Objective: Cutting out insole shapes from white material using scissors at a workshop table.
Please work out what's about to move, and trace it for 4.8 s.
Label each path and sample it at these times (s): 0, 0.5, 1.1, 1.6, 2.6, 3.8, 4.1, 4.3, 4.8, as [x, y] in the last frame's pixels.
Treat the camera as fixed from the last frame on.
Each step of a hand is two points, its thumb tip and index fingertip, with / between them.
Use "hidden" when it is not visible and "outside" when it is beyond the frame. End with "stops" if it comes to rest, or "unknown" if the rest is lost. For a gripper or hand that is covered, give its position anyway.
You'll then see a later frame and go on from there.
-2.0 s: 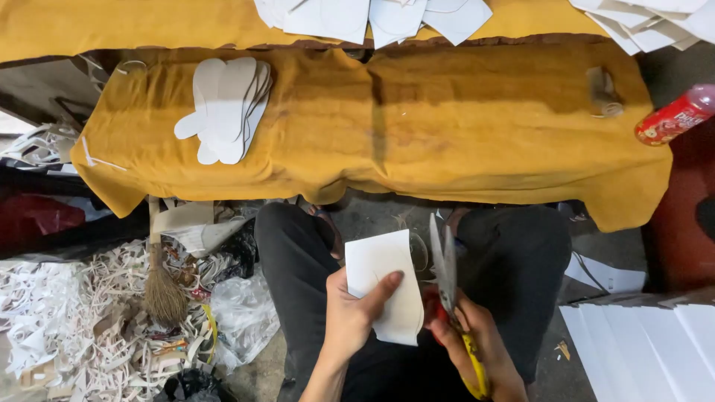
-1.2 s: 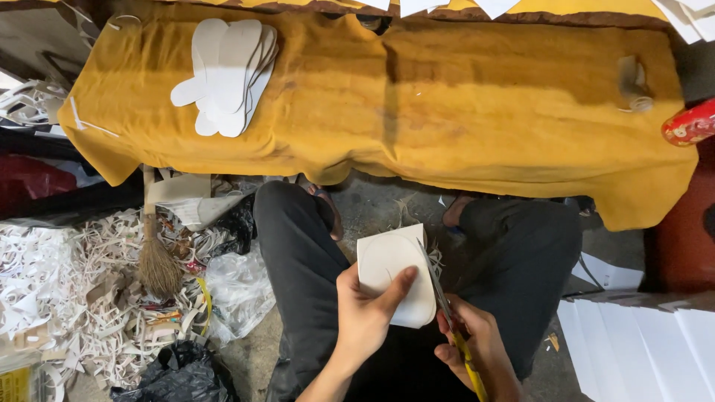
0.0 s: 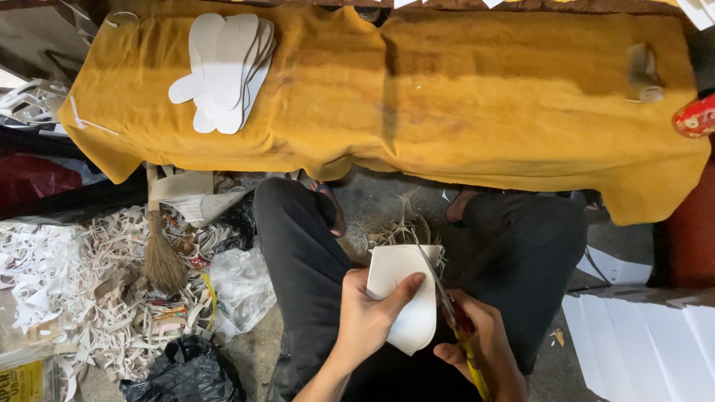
white insole piece: [403, 293] [404, 292] [406, 305] [404, 309] [398, 305] [391, 278] [390, 278] [388, 275] [392, 283]
left hand: [419, 274]/[401, 306] [420, 274]/[415, 297] [422, 279]/[401, 306] [421, 281]/[401, 308] [415, 278]/[396, 303] [407, 272]/[404, 269] [406, 274]/[403, 270] [404, 271]/[403, 271] [408, 270]/[409, 277]
right hand: [434, 344]/[431, 301] [439, 343]/[441, 311] [441, 351]/[434, 304] [452, 362]/[440, 311] [458, 363]/[436, 322] [440, 362]/[435, 338] [432, 361]/[432, 327] [434, 361]/[432, 317] [429, 359]/[433, 309]

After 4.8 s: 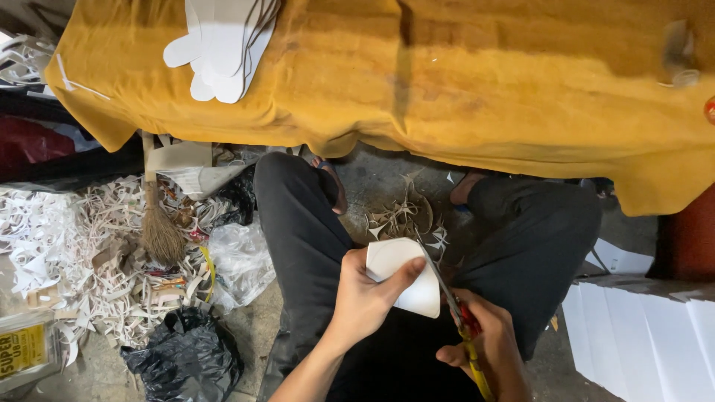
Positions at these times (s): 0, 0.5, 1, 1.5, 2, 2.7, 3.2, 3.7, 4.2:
white insole piece: [402, 271] [406, 277] [413, 285] [415, 285] [412, 288] [416, 305] [415, 310] [408, 313] [422, 229]
scissors with red and yellow handles: [456, 312] [458, 312] [462, 314] [467, 309] [473, 311] [484, 312] [486, 314] [484, 311] [485, 286]
left hand: [421, 260]/[420, 266] [428, 265]/[422, 282] [435, 270]/[415, 293] [438, 275]/[423, 292] [437, 278]/[442, 261] [437, 289]/[449, 281] [440, 299]/[443, 300] [439, 298]/[428, 307] [421, 289]/[447, 261]
right hand: [435, 350]/[439, 297] [433, 347]/[442, 294] [438, 351]/[450, 284] [438, 351]/[454, 288] [441, 351]/[457, 292] [453, 361]/[475, 294] [456, 364]/[479, 299] [453, 359]/[480, 296] [446, 330]/[480, 266]

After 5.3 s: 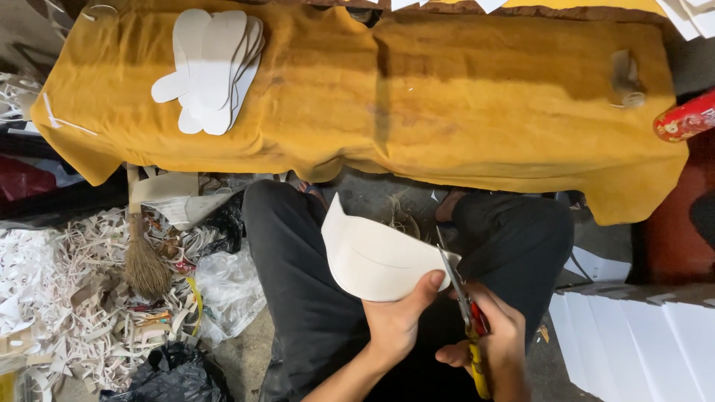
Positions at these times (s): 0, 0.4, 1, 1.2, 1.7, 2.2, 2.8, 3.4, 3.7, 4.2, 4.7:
white insole piece: [380, 257] [374, 254] [362, 249] [357, 245] [367, 244] [376, 242] [381, 241] [376, 263] [383, 269] [406, 305] [401, 305]
scissors with red and yellow handles: [465, 307] [469, 310] [473, 313] [474, 316] [472, 316] [477, 317] [495, 305] [447, 325] stops
left hand: [436, 274]/[423, 256] [444, 283]/[442, 273] [432, 277]/[424, 258] [422, 268]/[423, 258] [428, 276]/[427, 256] [440, 278]/[440, 254] [438, 277]/[435, 268] [375, 249]/[380, 228] [387, 262]/[390, 241] [412, 287]/[417, 285] [408, 282]/[403, 292]
right hand: [434, 351]/[454, 296] [439, 353]/[455, 289] [439, 352]/[458, 298] [440, 359]/[462, 302] [439, 357]/[461, 299] [441, 360]/[469, 300] [473, 345]/[477, 298] [428, 334]/[446, 355] [431, 339]/[431, 355] [430, 341]/[428, 329] [439, 364]/[425, 322]

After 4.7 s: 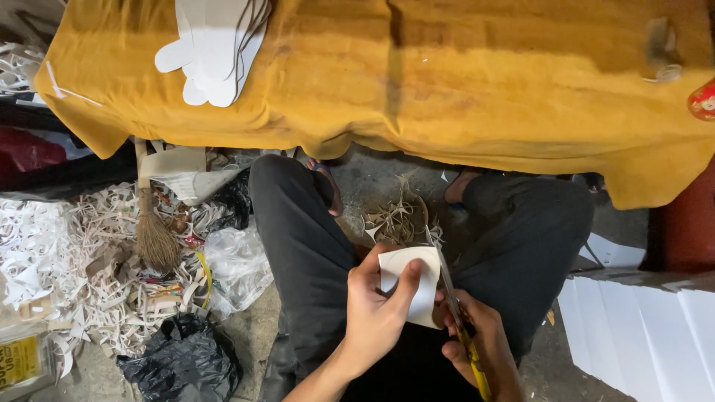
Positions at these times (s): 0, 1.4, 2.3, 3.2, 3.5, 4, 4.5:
white insole piece: [410, 284] [416, 292] [412, 298] [411, 299] [411, 280] [417, 249] [401, 254]
scissors with red and yellow handles: [456, 310] [465, 314] [470, 314] [472, 314] [493, 295] [489, 257] [484, 275]
left hand: [418, 261]/[413, 271] [435, 274]/[434, 276] [434, 275]/[411, 292] [437, 280]/[403, 289] [436, 264]/[412, 275] [412, 295]/[408, 304] [438, 314]/[444, 295]
right hand: [447, 343]/[433, 301] [451, 355]/[448, 310] [457, 358]/[451, 309] [461, 356]/[457, 312] [466, 298]/[465, 287] [459, 261]/[450, 253] [452, 281]/[451, 312]

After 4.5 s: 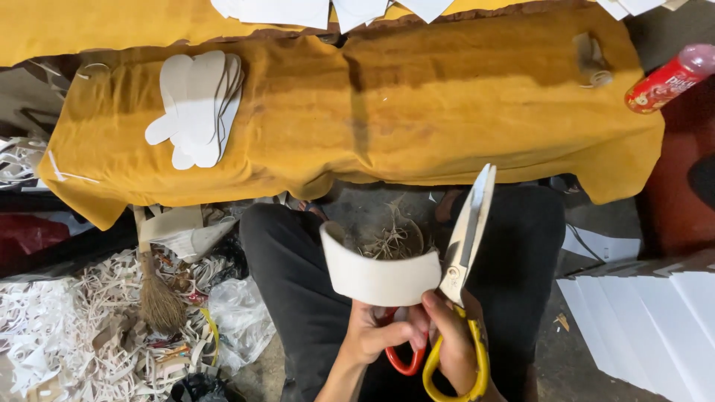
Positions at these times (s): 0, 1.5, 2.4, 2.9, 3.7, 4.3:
white insole piece: [378, 277] [333, 297] [339, 295] [334, 298] [333, 261] [347, 259]
scissors with red and yellow handles: [452, 285] [427, 324] [439, 322] [443, 320] [447, 329] [447, 331]
left hand: [420, 328]/[424, 310] [384, 271]/[380, 285] [397, 276]/[387, 268] [407, 277]/[413, 305] [395, 280]/[385, 273] [365, 268]/[372, 279]
right hand: [424, 295]/[430, 324] [417, 352]/[416, 333] [425, 357]/[424, 327] [434, 361]/[425, 312] [430, 364]/[430, 322] [429, 363]/[433, 331]

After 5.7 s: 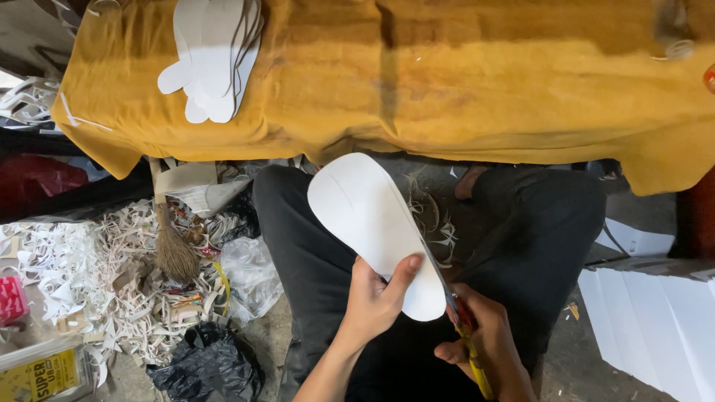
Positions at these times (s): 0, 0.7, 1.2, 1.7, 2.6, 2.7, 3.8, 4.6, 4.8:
white insole piece: [375, 231] [365, 215] [373, 221] [384, 225] [397, 231] [398, 232] [403, 233] [336, 184] [284, 144]
scissors with red and yellow handles: [456, 313] [451, 318] [449, 321] [450, 316] [453, 300] [454, 301] [459, 295] [473, 253] [464, 251]
left hand: [417, 256]/[420, 248] [395, 237]/[398, 233] [399, 243]/[397, 227] [414, 252]/[413, 243] [424, 266]/[421, 241] [425, 266]/[421, 240] [428, 272]/[431, 251] [353, 201]/[361, 179] [298, 170]/[283, 118]
right hand: [435, 346]/[457, 323] [432, 353]/[440, 326] [428, 349]/[444, 332] [427, 324]/[436, 323] [437, 344]/[442, 314] [434, 342]/[447, 323] [436, 340]/[447, 306] [469, 248]/[453, 256] [457, 244]/[445, 250]

